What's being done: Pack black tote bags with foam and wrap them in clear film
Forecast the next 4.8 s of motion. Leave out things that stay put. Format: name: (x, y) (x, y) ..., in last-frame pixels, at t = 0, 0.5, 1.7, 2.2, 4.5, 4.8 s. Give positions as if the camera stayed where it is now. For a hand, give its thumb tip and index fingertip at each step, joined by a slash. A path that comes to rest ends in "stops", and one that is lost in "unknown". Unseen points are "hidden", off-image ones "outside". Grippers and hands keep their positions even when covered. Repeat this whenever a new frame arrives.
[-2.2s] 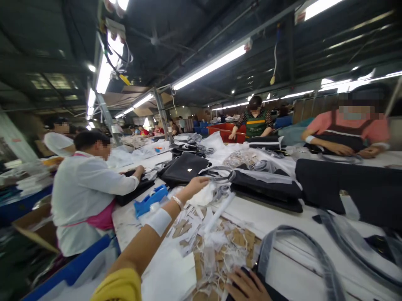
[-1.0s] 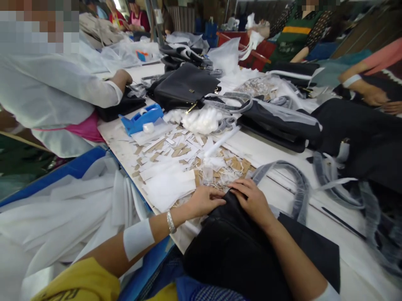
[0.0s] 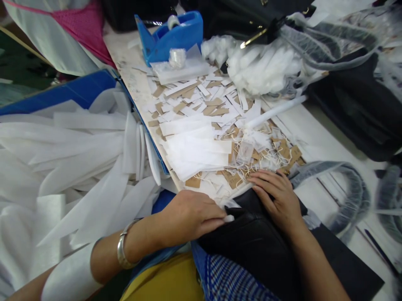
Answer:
black tote bag: (276, 255) (298, 256) (279, 278) (281, 284) outside outside
left hand: (224, 224)/(228, 224) (237, 229)/(230, 239) (239, 225)/(272, 223) (268, 259)/(291, 247) outside outside
right hand: (255, 187)/(248, 180) (253, 187)/(246, 179) (254, 188)/(246, 180) (292, 204)/(282, 188) outside/(314, 270) (281, 284)/(313, 276)

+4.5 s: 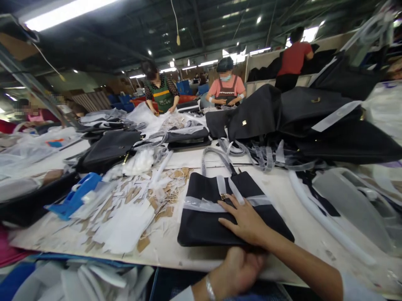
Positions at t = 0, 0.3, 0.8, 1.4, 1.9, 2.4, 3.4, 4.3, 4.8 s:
long clear film strip: (223, 204) (223, 204) (219, 211) (227, 206) (215, 209) (214, 211) (228, 208) (226, 214) (227, 212)
left hand: (257, 237)/(269, 252) (214, 233)/(214, 224) (206, 226)/(202, 205) (206, 226)/(197, 203) (207, 226)/(197, 202) (218, 233)/(221, 214) (214, 223)/(211, 213) (209, 216)/(214, 210) (208, 213)/(212, 212)
right hand: (220, 221)/(218, 202) (222, 226)/(218, 204) (241, 220)/(236, 213) (204, 211)/(201, 208) (209, 208)/(209, 211) (224, 196)/(221, 201) (190, 217)/(189, 220) (246, 210)/(246, 211) (251, 208)/(242, 206)

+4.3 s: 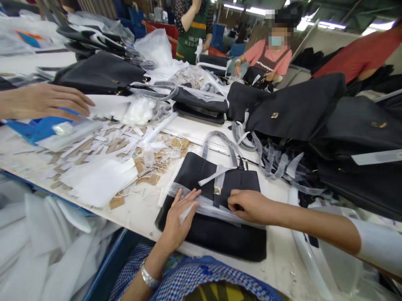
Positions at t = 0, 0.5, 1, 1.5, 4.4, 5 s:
black tote bag: (215, 207) (216, 206) (221, 210) (222, 212) hidden (207, 205)
long clear film strip: (217, 212) (217, 210) (221, 209) (221, 208) (210, 203) (210, 203)
left hand: (196, 204)/(204, 200) (197, 201)/(201, 200) (190, 194)/(189, 195) (188, 193)/(183, 185) unknown
right hand: (237, 212)/(236, 213) (242, 212)/(233, 205) (241, 210)/(233, 206) (238, 211)/(233, 206) outside outside

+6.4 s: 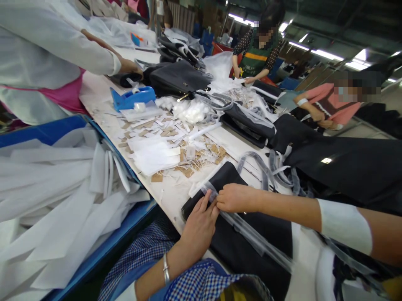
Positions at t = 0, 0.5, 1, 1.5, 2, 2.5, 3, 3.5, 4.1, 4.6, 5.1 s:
black tote bag: (242, 232) (241, 233) (243, 232) (243, 231) (244, 228) (244, 227) (244, 228) (245, 228) (242, 230) (241, 220) (241, 222)
left hand: (215, 219)/(221, 204) (216, 219)/(221, 203) (215, 221)/(221, 205) (215, 220)/(220, 210) (215, 223)/(220, 211) (216, 222)/(220, 210) (215, 223)/(220, 213) (214, 221)/(219, 217) (211, 219)/(219, 216) (225, 216)/(235, 214) (223, 216)/(230, 221)
right hand: (220, 205)/(223, 206) (218, 205)/(223, 207) (215, 203)/(219, 204) (210, 199)/(210, 198) (212, 197)/(211, 194) (214, 198)/(211, 195) (213, 196)/(213, 192) (206, 198)/(205, 194) (240, 206)/(234, 194) (261, 249)/(248, 231) (258, 250)/(247, 239)

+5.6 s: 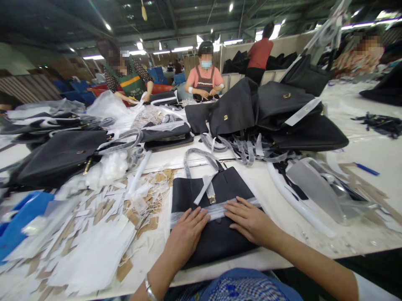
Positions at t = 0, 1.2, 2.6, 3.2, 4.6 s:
black tote bag: (214, 215) (220, 228) (203, 178) stops
long clear film strip: (215, 212) (218, 220) (218, 220) (218, 220) hidden
short white wrapping strip: (203, 190) (203, 190) (204, 166) (211, 172) (207, 178)
left hand: (201, 228)/(212, 218) (176, 222)/(165, 208) (213, 180)/(213, 177) stops
right hand: (232, 223)/(223, 215) (253, 213)/(259, 194) (208, 163)/(204, 167) (213, 168)/(213, 171) (211, 178)/(215, 176)

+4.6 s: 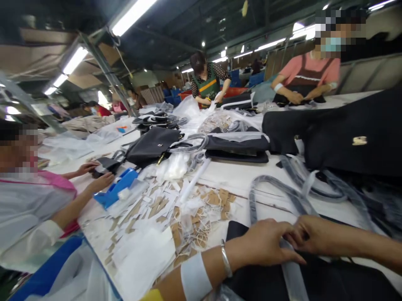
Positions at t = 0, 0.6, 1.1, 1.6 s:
left hand: (306, 266)/(300, 244) (289, 255)/(293, 244) unknown
right hand: (296, 245)/(309, 249) (309, 248)/(290, 238) (304, 249)/(299, 245) (290, 252)/(284, 237)

